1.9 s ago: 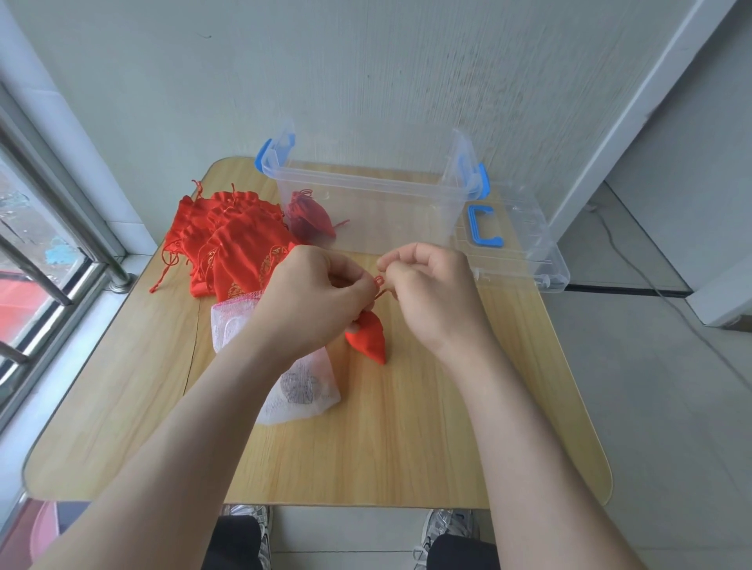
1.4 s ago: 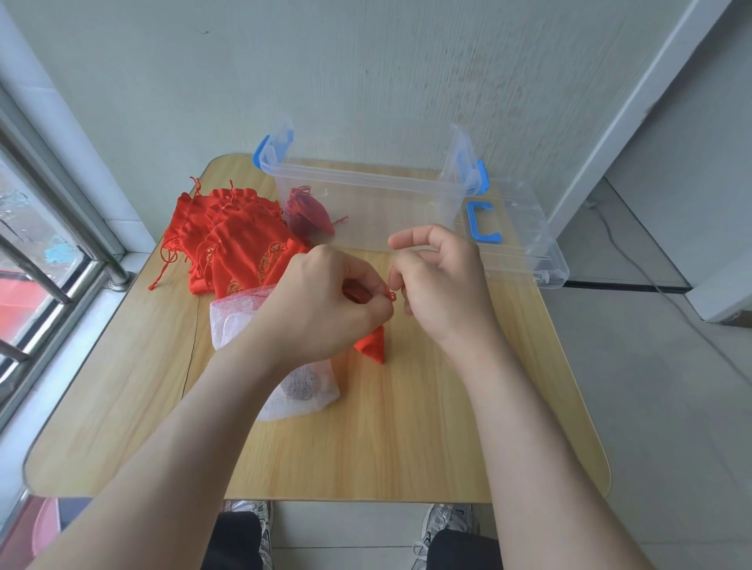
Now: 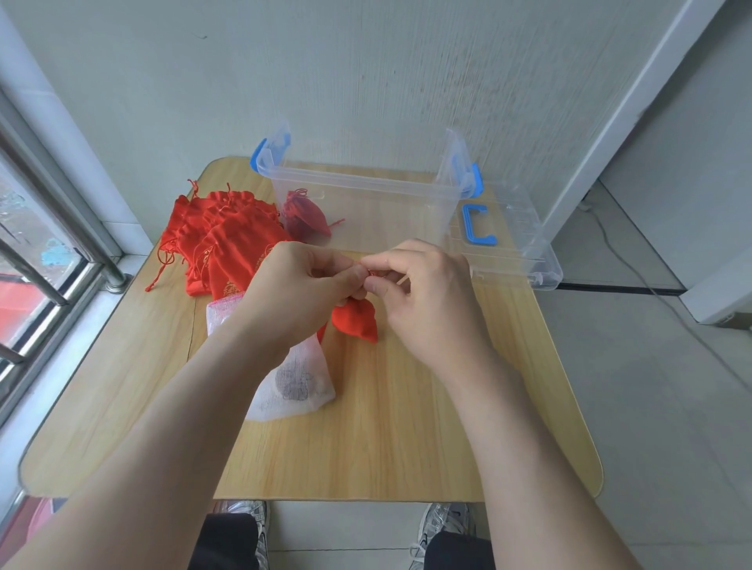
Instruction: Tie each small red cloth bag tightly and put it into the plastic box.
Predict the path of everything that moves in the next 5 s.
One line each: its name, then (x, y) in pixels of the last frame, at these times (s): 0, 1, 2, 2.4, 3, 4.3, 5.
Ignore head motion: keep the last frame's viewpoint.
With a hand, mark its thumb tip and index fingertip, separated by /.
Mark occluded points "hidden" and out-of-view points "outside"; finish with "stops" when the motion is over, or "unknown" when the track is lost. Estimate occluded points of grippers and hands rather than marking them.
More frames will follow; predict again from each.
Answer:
small red drawstring bag: (355, 319) (357, 313) (374, 288) (381, 296) (372, 318) (357, 307) (345, 319)
left hand: (357, 271)/(364, 287) (373, 273)/(360, 266) (366, 272)/(356, 262) (375, 276)/(381, 265) (363, 281)/(343, 301) (349, 239)/(340, 277) (310, 237)/(318, 238)
right hand: (374, 280)/(362, 266) (386, 276)/(366, 277) (381, 282)/(372, 276) (387, 275)/(379, 268) (378, 285)/(370, 283) (372, 279)/(368, 270) (384, 308)/(371, 276)

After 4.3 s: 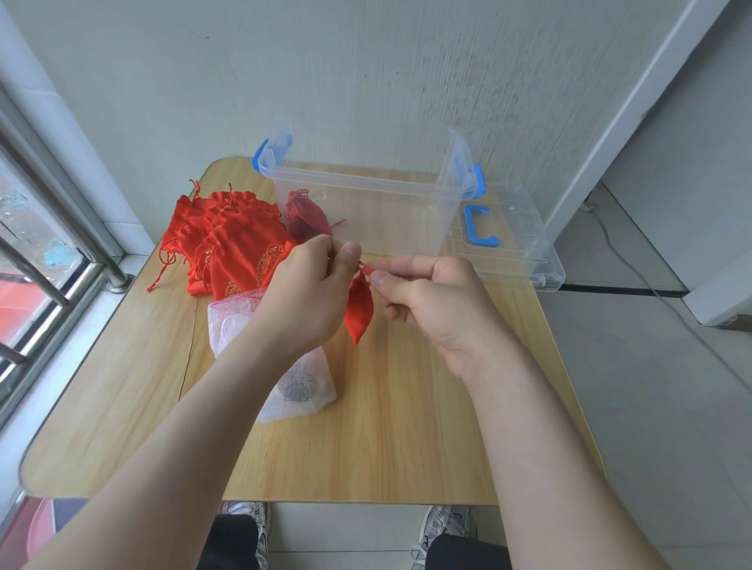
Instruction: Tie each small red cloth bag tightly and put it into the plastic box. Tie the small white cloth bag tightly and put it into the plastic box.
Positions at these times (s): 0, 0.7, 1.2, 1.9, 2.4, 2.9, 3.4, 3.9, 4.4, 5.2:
small red drawstring bag: (358, 308) (347, 320) (362, 312) (359, 282) (366, 217) (333, 214) stops
white drawstring bag with dark disc: (296, 378) (296, 378) (296, 378) (296, 378) (296, 378) (296, 378) (296, 378) (297, 374) (336, 329) (362, 271)
left hand: (351, 240)/(342, 278) (311, 237)/(320, 239) (324, 230)/(343, 240) (309, 217)/(333, 221) (282, 230)/(296, 214) (281, 243)/(295, 224) (260, 240)/(277, 226) (272, 252)/(295, 242) (299, 233)/(317, 247) (367, 245)/(360, 241)
right hand: (374, 280)/(370, 271) (385, 309)/(372, 276) (395, 284)/(368, 279) (352, 272)/(355, 249) (372, 217)/(371, 197) (336, 148)/(326, 133) (335, 211)/(306, 200) (291, 333)/(313, 338) (354, 298)/(353, 308) (414, 229)/(400, 226)

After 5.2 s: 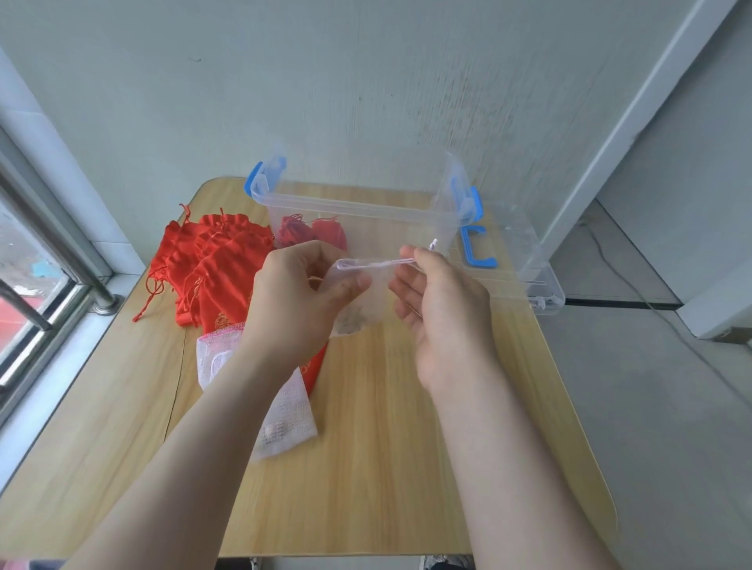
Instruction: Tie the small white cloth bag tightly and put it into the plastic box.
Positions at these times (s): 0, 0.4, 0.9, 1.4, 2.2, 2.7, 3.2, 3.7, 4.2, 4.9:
white drawstring bag with dark disc: (358, 297) (359, 307) (361, 320) (353, 312) (342, 335) (333, 351) (338, 339) (339, 344) (346, 346) (339, 359)
left hand: (364, 275)/(356, 271) (379, 291)/(379, 278) (358, 295)/(362, 299) (345, 313)/(383, 301) (357, 263)/(370, 291) (359, 288)/(365, 309) (367, 271)/(375, 277) (376, 297)/(383, 302) (372, 287)/(369, 307) (372, 295)/(372, 310)
right hand: (412, 258)/(398, 255) (400, 250)/(383, 256) (429, 237)/(403, 239) (432, 238)/(408, 237) (394, 283)/(371, 273) (421, 276)/(405, 272) (385, 294)/(390, 321) (383, 273)/(386, 313) (387, 279)/(380, 279) (387, 287)/(383, 299)

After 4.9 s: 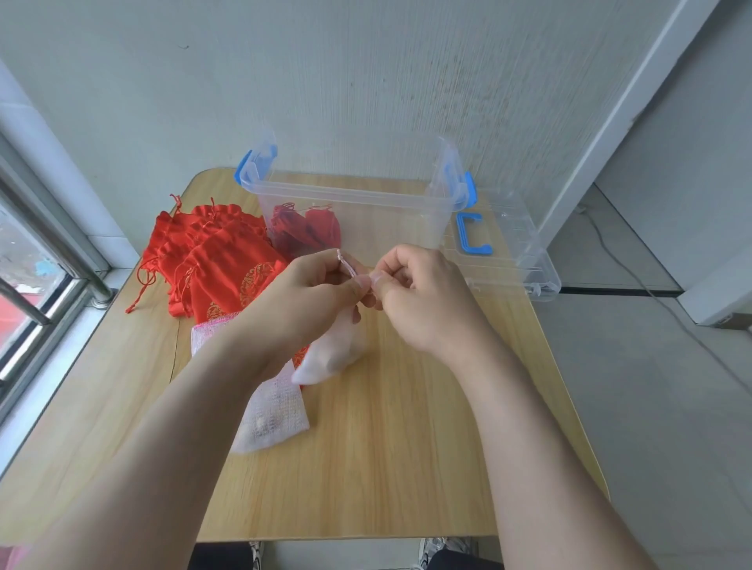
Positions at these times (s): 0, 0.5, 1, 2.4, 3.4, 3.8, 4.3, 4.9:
white drawstring bag with dark disc: (333, 348) (317, 326) (324, 329) (350, 328) (356, 347) (355, 339) (351, 328) (319, 341)
left hand: (363, 281)/(364, 297) (360, 276)/(330, 264) (364, 271)/(364, 269) (356, 269)/(368, 285) (371, 294)/(359, 301) (371, 284)/(370, 289) (365, 264)/(372, 273) (371, 266)/(371, 272)
right hand: (379, 274)/(374, 285) (373, 267)/(371, 277) (376, 267)/(371, 279) (365, 279)/(368, 274) (387, 297)/(384, 303) (395, 278)/(391, 286) (394, 277)/(386, 272) (394, 264)/(397, 242)

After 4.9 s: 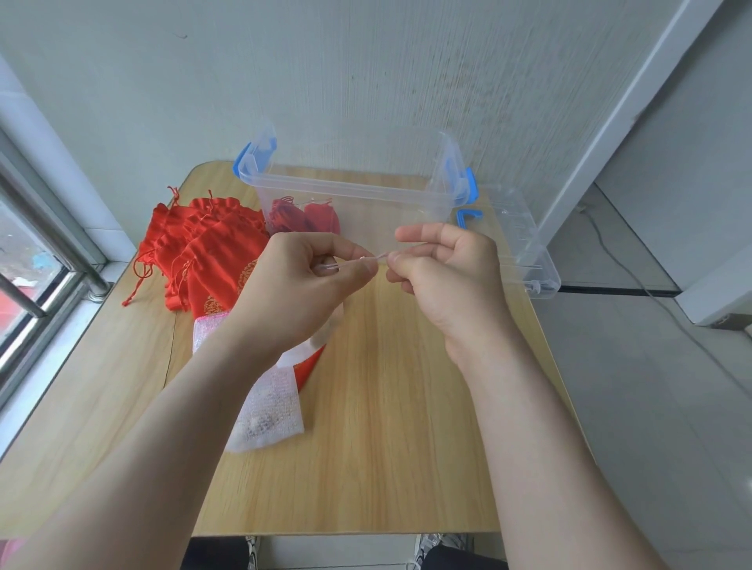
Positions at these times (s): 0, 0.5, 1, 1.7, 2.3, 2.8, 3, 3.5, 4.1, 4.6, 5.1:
white drawstring bag with dark disc: (317, 336) (317, 321) (328, 294) (359, 119) (339, 145) (328, 197) (324, 217) stops
white drawstring bag with pale beads: (267, 403) (267, 403) (267, 403) (267, 403) (267, 403) (267, 403) (267, 403) (266, 393) (347, 279) (361, 282) (351, 281)
left hand: (371, 261)/(370, 267) (341, 232)/(356, 250) (303, 211)/(326, 219) (271, 258)/(299, 255) (266, 261)/(293, 256) (246, 263)/(278, 251) (232, 268)/(263, 251) (246, 275)/(273, 255) (351, 226)/(339, 253) (353, 251)/(352, 258) (311, 292)/(353, 231)
right hand: (395, 259)/(398, 237) (387, 233)/(407, 218) (330, 266)/(330, 276) (350, 133)/(355, 108) (335, 136)/(342, 149) (306, 173)/(296, 179) (300, 262)/(282, 264) (267, 357)/(279, 328) (357, 261)/(346, 248) (388, 223)/(376, 224) (394, 220)/(392, 212)

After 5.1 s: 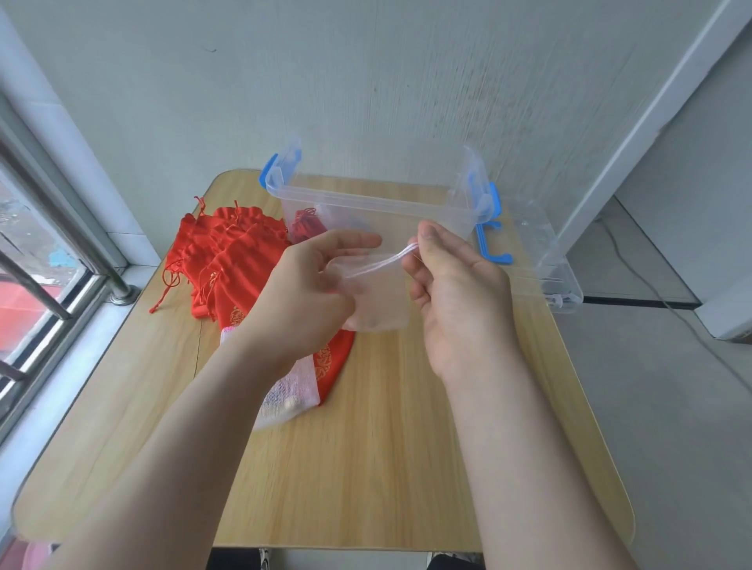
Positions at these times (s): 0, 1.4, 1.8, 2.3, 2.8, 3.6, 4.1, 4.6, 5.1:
white drawstring bag with pale beads: (375, 294) (380, 330) (384, 318) (398, 340) (375, 322) (383, 304) (382, 318) (410, 336) (417, 333)
left hand: (336, 305)/(380, 245) (389, 282)/(398, 317) (395, 260)/(405, 288) (399, 292)/(410, 316) (358, 266)/(374, 278) (361, 284)/(367, 280) (364, 294)/(390, 291) (383, 293)/(387, 264) (384, 284)/(384, 265)
right hand: (421, 235)/(418, 226) (487, 223)/(491, 210) (407, 268)/(416, 232) (386, 266)/(391, 296) (413, 265)/(408, 266) (399, 303)/(399, 314) (392, 288)/(383, 294) (388, 264)/(387, 252) (396, 284)/(390, 264)

